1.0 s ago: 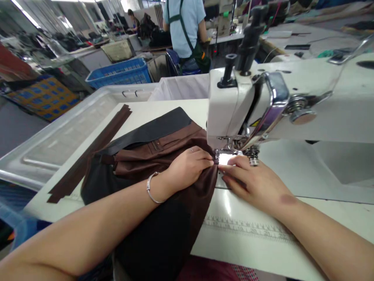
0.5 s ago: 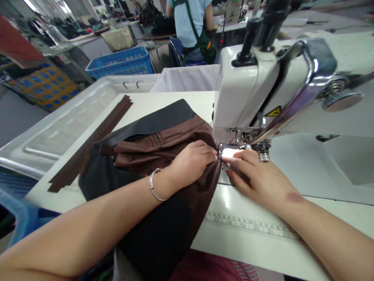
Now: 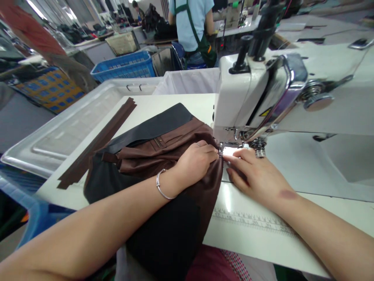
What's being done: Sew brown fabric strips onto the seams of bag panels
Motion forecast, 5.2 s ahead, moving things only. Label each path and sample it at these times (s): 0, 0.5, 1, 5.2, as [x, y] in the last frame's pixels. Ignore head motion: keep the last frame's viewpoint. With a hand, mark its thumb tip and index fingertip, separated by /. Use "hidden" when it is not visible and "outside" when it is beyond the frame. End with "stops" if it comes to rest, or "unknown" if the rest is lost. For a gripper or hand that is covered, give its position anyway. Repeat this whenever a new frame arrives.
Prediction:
black and brown bag panel: [161, 176] [161, 175] [162, 178] [268, 208]
left hand: [216, 158]/[218, 160] [215, 154]/[218, 157] [211, 154]/[217, 156] [120, 176]/[114, 182]
right hand: [232, 170]/[224, 159] [231, 169]/[224, 157] [232, 168]/[224, 158] [228, 251]/[209, 228]

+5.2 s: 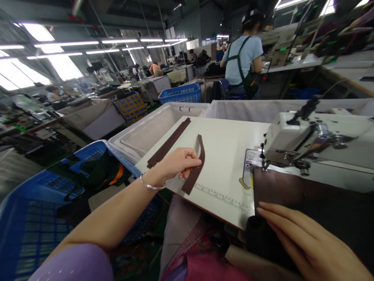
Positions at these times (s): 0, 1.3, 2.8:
black and brown bag panel: [310, 207] [350, 235] [330, 223]
brown fabric strip: [198, 166] [251, 205] [260, 206]
left hand: [203, 164]/[197, 167] [242, 225]/[260, 221] [254, 187]/[266, 181]
right hand: [274, 234]/[258, 213] [252, 218]/[260, 218] [271, 197]/[271, 177]

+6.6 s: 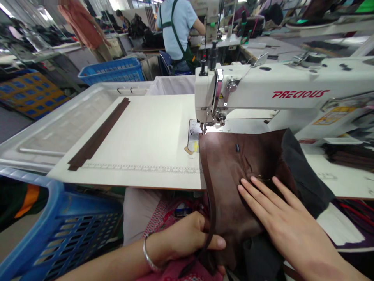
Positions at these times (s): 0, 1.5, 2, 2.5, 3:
black and brown bag panel: [257, 180] [254, 176] [256, 172] [252, 165] [245, 158]
brown fabric strip: [210, 199] [195, 152] [206, 184] [206, 177] [206, 171]
left hand: [228, 247]/[229, 258] [203, 171]/[199, 181] [203, 193]/[212, 182] [203, 174]/[211, 167] [202, 154]/[209, 150]
right hand: [268, 211]/[240, 189] [245, 234]/[211, 213] unknown

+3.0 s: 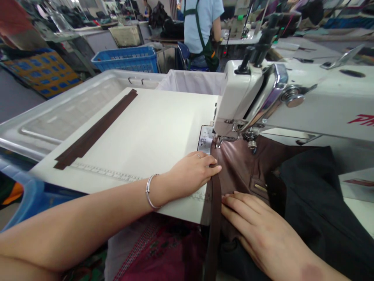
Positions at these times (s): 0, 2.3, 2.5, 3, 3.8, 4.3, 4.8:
black and brown bag panel: [275, 199] [238, 233] [227, 216] [227, 218] [225, 217] [225, 212] [225, 193]
brown fabric strip: [216, 199] [207, 179] [210, 178] [211, 171] [211, 171] [215, 180] [217, 162]
left hand: [213, 175]/[222, 170] [176, 265]/[163, 262] [158, 200]/[157, 208] [212, 187]/[214, 182] [218, 182]/[210, 182] [210, 192]/[216, 184] [213, 171]/[217, 168]
right hand: [243, 222]/[220, 211] [220, 187]/[214, 188] [225, 193]/[214, 185] [227, 200]/[216, 190] [231, 203]/[218, 192] [234, 198]/[216, 187] [232, 178]/[218, 170]

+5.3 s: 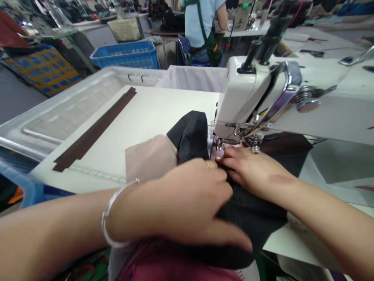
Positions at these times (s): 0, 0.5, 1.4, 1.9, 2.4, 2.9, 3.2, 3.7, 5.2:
black and brown bag panel: [237, 199] [222, 205] [216, 192] [215, 191] [214, 190] [214, 193] [213, 192] [210, 192] [210, 181]
brown fabric strip: [215, 155] [215, 165] [220, 149] [220, 150] [219, 151] [216, 156] [215, 159] [215, 156] [218, 158]
left hand: [246, 239]/[218, 197] [192, 241]/[174, 232] [206, 158]/[215, 159] [210, 161]/[215, 160] [217, 160]/[216, 161] [214, 169]/[212, 160] [215, 163]/[208, 167] [215, 159]/[206, 166] [216, 162]/[217, 162]
right hand: [229, 169]/[222, 166] [226, 175]/[216, 168] [227, 161]/[222, 158] [229, 160]/[223, 156] [219, 167]/[219, 160] [221, 174]/[218, 175] [226, 183]/[216, 176] [228, 183]/[217, 177] [228, 170]/[219, 160]

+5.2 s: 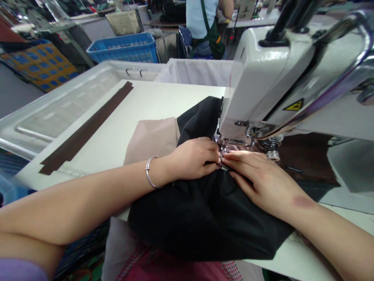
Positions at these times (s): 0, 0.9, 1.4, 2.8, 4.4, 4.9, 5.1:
black and brown bag panel: [213, 187] [213, 189] [211, 185] [211, 188] [213, 189] [235, 211] [236, 211]
brown fabric strip: [223, 161] [221, 162] [220, 157] hidden [216, 154] [212, 133] [211, 134]
left hand: [220, 166]/[221, 165] [214, 162]/[221, 161] [213, 166]/[218, 159] [217, 159]/[218, 154] unknown
right hand: [234, 174]/[224, 163] [230, 171]/[223, 159] [230, 166]/[224, 162] [230, 163]/[224, 157] [232, 160]/[220, 160] unknown

